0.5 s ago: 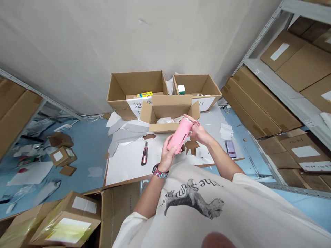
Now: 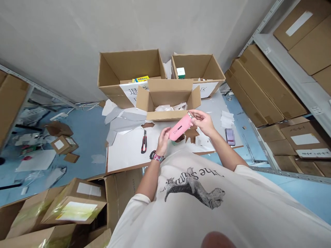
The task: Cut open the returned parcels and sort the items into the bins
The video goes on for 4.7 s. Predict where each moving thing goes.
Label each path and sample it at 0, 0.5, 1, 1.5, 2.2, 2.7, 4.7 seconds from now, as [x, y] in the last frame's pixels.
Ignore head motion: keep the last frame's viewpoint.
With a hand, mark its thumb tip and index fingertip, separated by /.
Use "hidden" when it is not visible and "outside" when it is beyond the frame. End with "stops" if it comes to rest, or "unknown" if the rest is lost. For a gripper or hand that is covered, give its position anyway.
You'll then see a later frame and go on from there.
pink bottle: [180, 127] [181, 132] [176, 139] [175, 138] [176, 138] [192, 138] hidden
left hand: [169, 133]/[170, 129] [180, 141]/[177, 133] [177, 143]/[176, 134] [178, 142]/[176, 134] [178, 143]/[175, 135] [190, 145]/[190, 137] [151, 110]/[145, 103]
right hand: [190, 121]/[188, 112] [185, 133]/[182, 124] [181, 139]/[173, 140] [181, 137]/[180, 140] [176, 142]/[176, 133] [192, 143]/[192, 133] unknown

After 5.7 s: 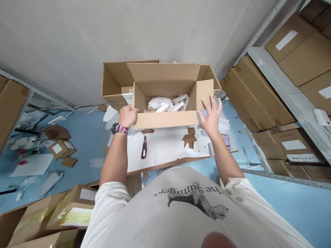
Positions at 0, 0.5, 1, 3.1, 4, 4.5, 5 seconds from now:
open cardboard box with white packing paper: [167, 99] [202, 116] [246, 149] hidden hidden hidden hidden
long small taped parcel: hidden hidden hidden hidden outside [118, 143] [153, 124]
left hand: [138, 110]/[138, 111] [174, 121]/[173, 122] [222, 139]/[218, 139] [150, 156]/[151, 154] outside [125, 153]/[115, 148] [148, 147]/[147, 142]

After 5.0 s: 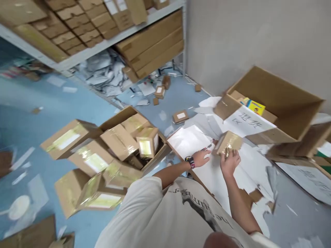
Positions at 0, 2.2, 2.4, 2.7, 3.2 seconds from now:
small taped parcel with white label on top: [148, 143] [148, 143] [148, 143] [148, 143] [208, 132]
small parcel with yellow tape: [122, 175] [124, 159] [166, 138] [197, 124] [199, 123]
left hand: [209, 157]/[210, 151] [129, 169]/[115, 159] [169, 138]/[162, 125] [193, 128]/[191, 119] [196, 126]/[190, 119]

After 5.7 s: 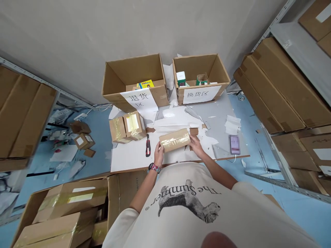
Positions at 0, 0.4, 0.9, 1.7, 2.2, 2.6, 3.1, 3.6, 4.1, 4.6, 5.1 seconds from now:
red and black utility knife: [148, 146] [148, 146] [148, 146] [178, 144] [169, 136] [165, 136] [192, 131] [191, 135] [189, 134] [188, 132] [198, 122]
left hand: [161, 144]/[162, 142] [163, 142]/[163, 140] [160, 145]/[162, 144] [157, 148]/[161, 150] [166, 146]/[162, 133] [167, 147]/[161, 133] [167, 147]/[162, 134] [167, 145]/[163, 132] [182, 137]/[180, 127] [178, 133]/[178, 128] [178, 134]/[179, 130]
right hand: [189, 141]/[188, 135] [188, 137]/[186, 135] [185, 139]/[185, 135] [173, 143]/[172, 137] [172, 140]/[168, 138] [169, 142]/[167, 139] [192, 135]/[191, 135] [195, 137]/[190, 134] [193, 138]/[187, 133] [194, 134]/[187, 131] [198, 127]/[189, 125]

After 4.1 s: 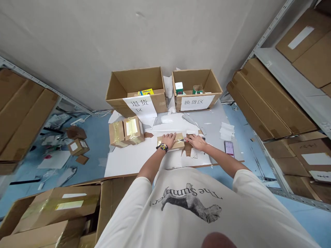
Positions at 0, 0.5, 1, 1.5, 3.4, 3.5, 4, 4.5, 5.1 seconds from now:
red and black utility knife: [186, 140] [186, 137] [195, 127] [188, 139] [179, 143] [166, 139] [151, 148] [149, 152] [151, 154]
left hand: [179, 141]/[177, 132] [175, 138]/[175, 133] [175, 139]/[176, 134] [176, 146]/[180, 143] [182, 148]/[179, 139] [171, 145]/[169, 141] [148, 149]/[150, 148] [149, 154]/[150, 153] [149, 159]/[151, 152]
right hand: [189, 142]/[184, 138] [190, 139]/[184, 136] [194, 132]/[186, 130] [192, 140]/[187, 138] [184, 141]/[179, 138] [173, 146]/[169, 146] [172, 151]/[168, 147] [170, 149]/[169, 149] [171, 142]/[167, 138]

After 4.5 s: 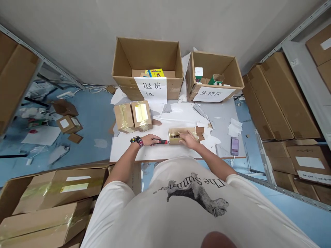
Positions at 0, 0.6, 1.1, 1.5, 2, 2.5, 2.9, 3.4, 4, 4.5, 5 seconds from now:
red and black utility knife: [161, 142] [162, 144] [161, 137] [153, 143] [150, 148] [150, 145] [149, 146] [155, 136] [187, 119] [182, 122] [172, 126]
long small taped parcel: [182, 136] [180, 134] [180, 135] [180, 135] [182, 124] [178, 137] [171, 129] [167, 124] [172, 124] [175, 129] [172, 131]
left hand: [160, 144]/[160, 143] [159, 148]/[161, 142] [160, 141]/[161, 134] [152, 149]/[151, 144] [169, 135]/[169, 127] [151, 148]/[147, 145] [152, 145]/[151, 146] [156, 130]/[155, 130] [167, 127]/[162, 117] [169, 135]/[163, 122] [168, 136]/[165, 122]
right hand: [180, 140]/[179, 140] [181, 133]/[176, 128] [181, 129]/[178, 129] [190, 132]/[190, 128] [196, 135]/[194, 129] [190, 136]/[193, 130] [177, 126]/[187, 116] [172, 119]/[172, 113] [187, 122]/[185, 123] [184, 128]/[183, 122] [179, 128]/[169, 126]

